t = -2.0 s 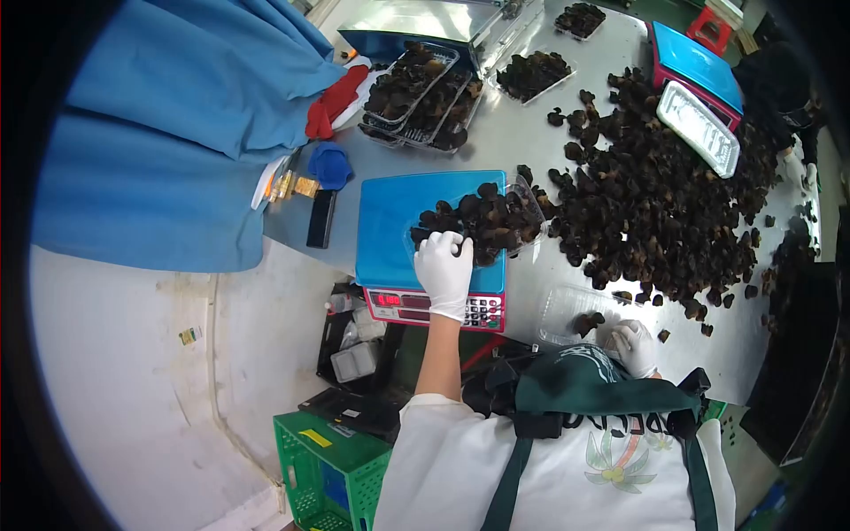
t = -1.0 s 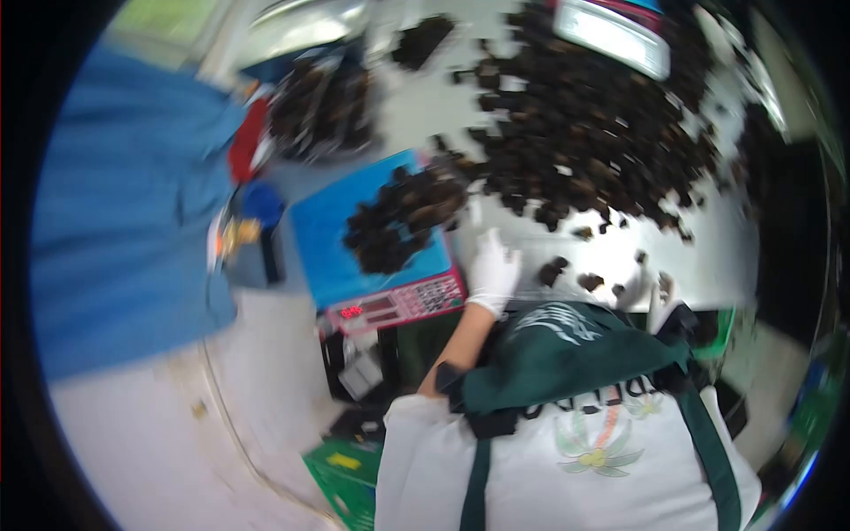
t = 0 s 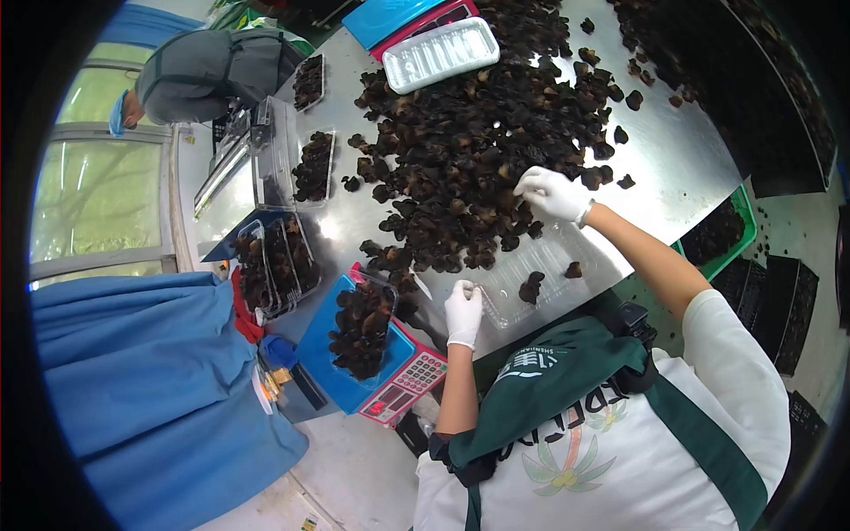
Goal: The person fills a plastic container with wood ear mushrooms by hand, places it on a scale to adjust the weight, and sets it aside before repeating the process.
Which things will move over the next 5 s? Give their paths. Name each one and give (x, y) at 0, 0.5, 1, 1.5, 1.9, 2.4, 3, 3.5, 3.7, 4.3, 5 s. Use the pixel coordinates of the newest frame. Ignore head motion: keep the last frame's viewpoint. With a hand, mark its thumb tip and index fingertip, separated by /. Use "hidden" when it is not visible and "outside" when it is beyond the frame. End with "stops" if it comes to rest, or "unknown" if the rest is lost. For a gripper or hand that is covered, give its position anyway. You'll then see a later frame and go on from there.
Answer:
clear plastic tray: (531, 277) (537, 278) (537, 278) (537, 278) (537, 278) (531, 281) (536, 278) (537, 283) (544, 276) (500, 219) (485, 211)
handful of wood ear mushrooms: hidden hidden (478, 164) (518, 262) (534, 270) hidden hidden hidden hidden hidden hidden
left hand: (475, 289)/(470, 286) (515, 216)/(476, 175) (473, 181)/(461, 149) (509, 280)/(506, 245) (484, 281)/(471, 247) (488, 313)/(477, 305) (496, 307)/(493, 304) (496, 307)/(493, 306) (497, 306)/(493, 306) (456, 268)/(452, 270) (446, 250)/(444, 253)
right hand: (531, 195)/(524, 194) (543, 181)/(533, 118) (490, 183)/(480, 146) (539, 270)/(521, 242) (552, 234)/(534, 217) (565, 250)/(561, 235) (487, 223)/(472, 215) (535, 258)/(524, 248) (588, 244)/(586, 236) (563, 184)/(557, 172) (438, 164)/(423, 126)

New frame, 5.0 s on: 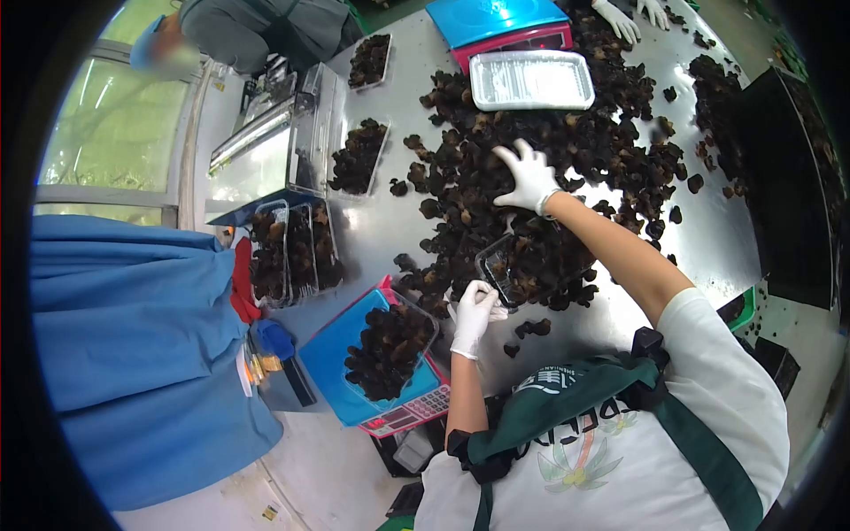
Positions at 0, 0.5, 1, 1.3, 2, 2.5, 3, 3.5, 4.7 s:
clear plastic tray of mushrooms: (392, 348) (392, 348) (392, 348) (392, 348) (392, 348) (392, 348) (392, 348) (392, 348) (352, 197)
clear plastic tray: (539, 258) (544, 250) (543, 249) (550, 249) (546, 254) (548, 246) (548, 241) (542, 249) (537, 253)
left hand: (495, 290)/(492, 291) (495, 285)/(493, 286) (494, 288)/(491, 289) (499, 289)/(494, 289) (497, 295)/(491, 294) (498, 289)/(494, 290) (499, 280)/(496, 281) (491, 311)/(482, 306) (329, 247)/(328, 244)
right hand: (508, 198)/(503, 154) (523, 265)/(504, 252) (586, 183)/(595, 164) (604, 222)/(600, 211) (610, 229)/(606, 218) (610, 215)/(606, 205) (609, 206)/(603, 195) (591, 223)/(590, 204) (388, 147)/(385, 141)

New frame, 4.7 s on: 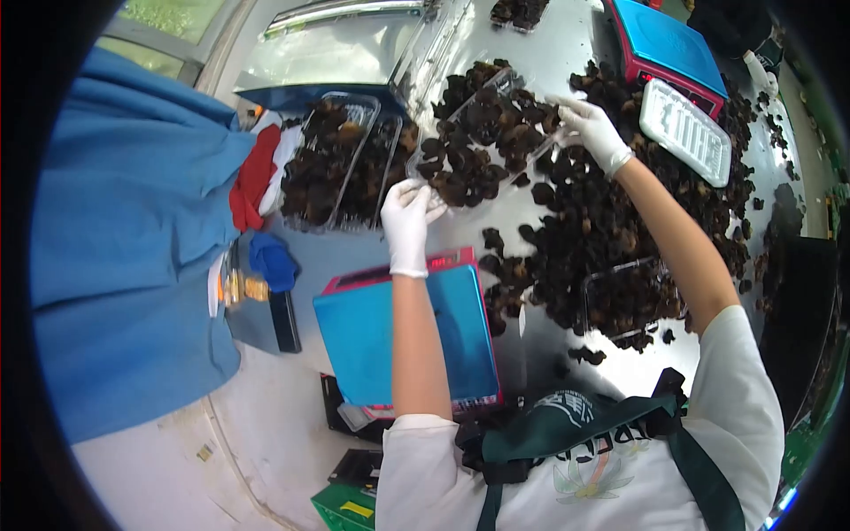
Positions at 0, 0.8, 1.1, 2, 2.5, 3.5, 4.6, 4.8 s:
clear plastic tray of mushrooms: (483, 141) (483, 94) stops
clear plastic tray: (637, 295) (637, 295) (637, 295) (635, 302) (540, 336) (460, 359) (439, 342) (439, 342)
left hand: (426, 187)/(421, 181) (442, 139)/(429, 131) (573, 275)/(569, 264) (583, 326)/(582, 317) (468, 370)/(469, 359) (394, 380)/(392, 367) (348, 418)/(345, 403) (390, 418)/(389, 402)
right hand: (558, 112)/(548, 101) (619, 130)/(606, 117) (705, 274)/(702, 264) (693, 303)/(691, 289) (609, 358)/(605, 313) (438, 303)/(441, 297) (645, 378)/(643, 363) (574, 392)/(574, 369)

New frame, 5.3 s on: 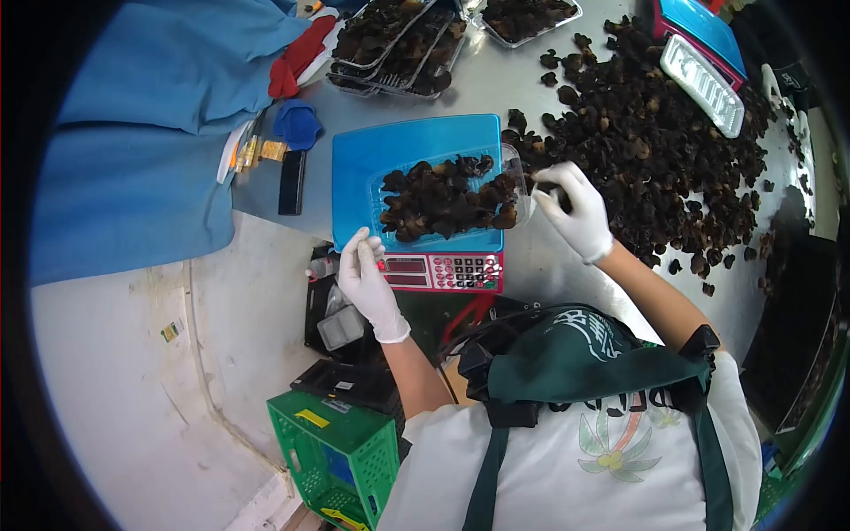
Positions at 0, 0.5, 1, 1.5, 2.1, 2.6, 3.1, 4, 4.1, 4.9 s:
clear plastic tray: (452, 196) (452, 196) (452, 196) (452, 196) (452, 196) (452, 196) (454, 195) (530, 12) (531, 13) outside
left hand: (363, 242)/(368, 230) (327, 262)/(328, 249) (319, 257)/(321, 243) (329, 254)/(330, 241) (325, 264)/(324, 251) (323, 258)/(323, 245) (383, 217)/(376, 205) (494, 27)/(485, 21) (495, 27)/(484, 23) (497, 18)/(490, 18)
right hand: (540, 201)/(540, 180) (569, 205)/(567, 174) (601, 231)/(597, 226) (571, 196)/(562, 183) (571, 198)/(564, 186) (592, 245)/(587, 232) (533, 203)/(529, 173) (581, 0)/outside (578, 8)/(587, 13) outside

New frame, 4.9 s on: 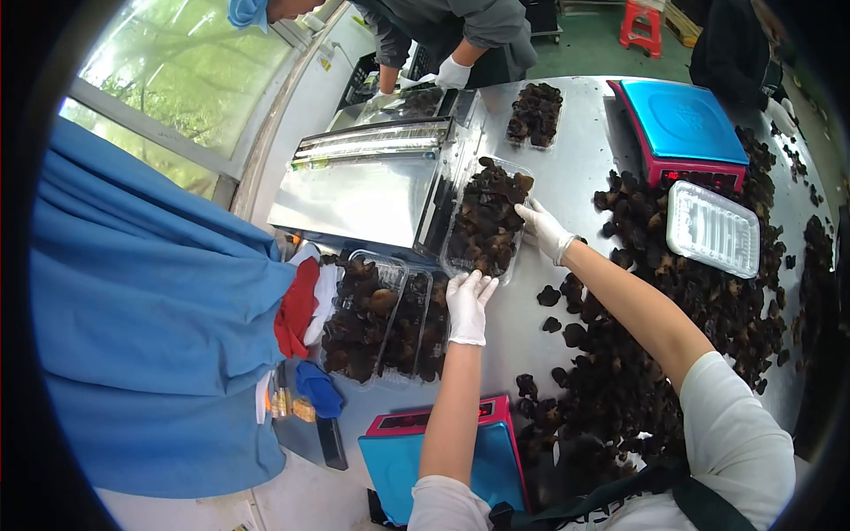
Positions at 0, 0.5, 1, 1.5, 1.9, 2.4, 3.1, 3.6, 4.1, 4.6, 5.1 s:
clear plastic tray: hidden hidden hidden hidden hidden hidden (760, 382) (667, 457) (701, 364) (694, 341) (694, 341)
left hand: (477, 273)/(470, 273) (479, 276)/(470, 275) (467, 274)/(459, 275) (476, 294)/(471, 293) (566, 412)/(558, 404) (581, 480)/(573, 470) (605, 508)/(604, 490) (700, 506)/(653, 459) (688, 455)/(662, 413) (628, 414)/(620, 359) (682, 434)/(677, 397)
right hand: (515, 204)/(520, 196) (528, 209)/(528, 202) (515, 209)/(513, 193) (715, 270)/(716, 257) (713, 270)/(714, 264) (731, 256)/(732, 253) (781, 408)/(781, 407) (701, 491)/(687, 493) (723, 412)/(724, 404) (700, 403)/(726, 372) (676, 411)/(683, 395)

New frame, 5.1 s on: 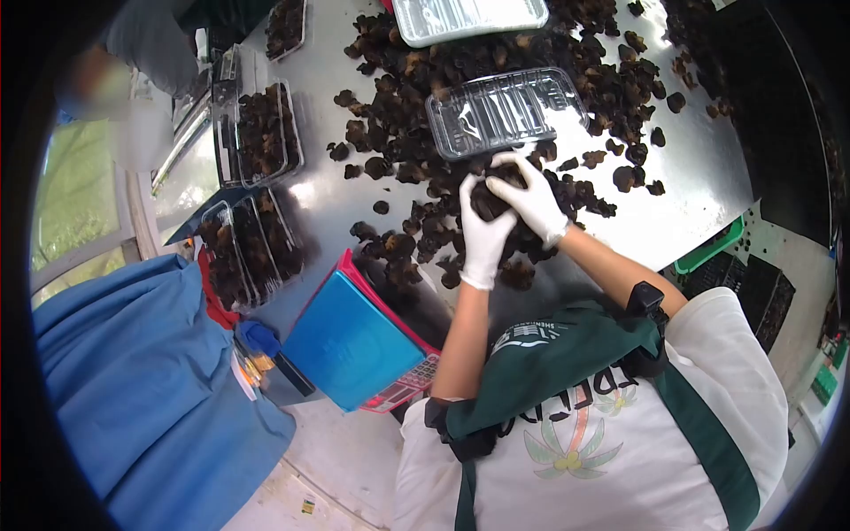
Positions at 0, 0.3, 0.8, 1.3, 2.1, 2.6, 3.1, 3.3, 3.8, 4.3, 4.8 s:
clear plastic tray: (506, 113) (506, 113) (513, 113) (472, 149) (374, 322) stops
clear plastic tray: hidden hidden hidden hidden hidden hidden hidden hidden (572, 73) (549, 130) (554, 130)
handful of wood ear mushrooms: (495, 194) (513, 159) hidden hidden hidden hidden hidden hidden hidden hidden hidden
left hand: (520, 207)/(482, 169) (535, 180)/(493, 128) (458, 151)/(451, 142) (411, 220)/(398, 202) (363, 392)/(345, 390) (365, 352)/(341, 348) (327, 357)/(316, 355) (339, 367)/(318, 367) (404, 358)/(388, 352) (503, 317)/(501, 303) (503, 301)/(498, 284)
right hand: (491, 184)/(492, 165) (522, 141)/(521, 118) (582, 97)/(579, 84) (553, 136)/(542, 116) (445, 75)/(434, 54) (467, 30)/(462, 21) (467, 12)/(466, 8) (471, 0)/outside (608, 89)/(604, 86) (561, 197)/(550, 180) (528, 199)/(529, 194)

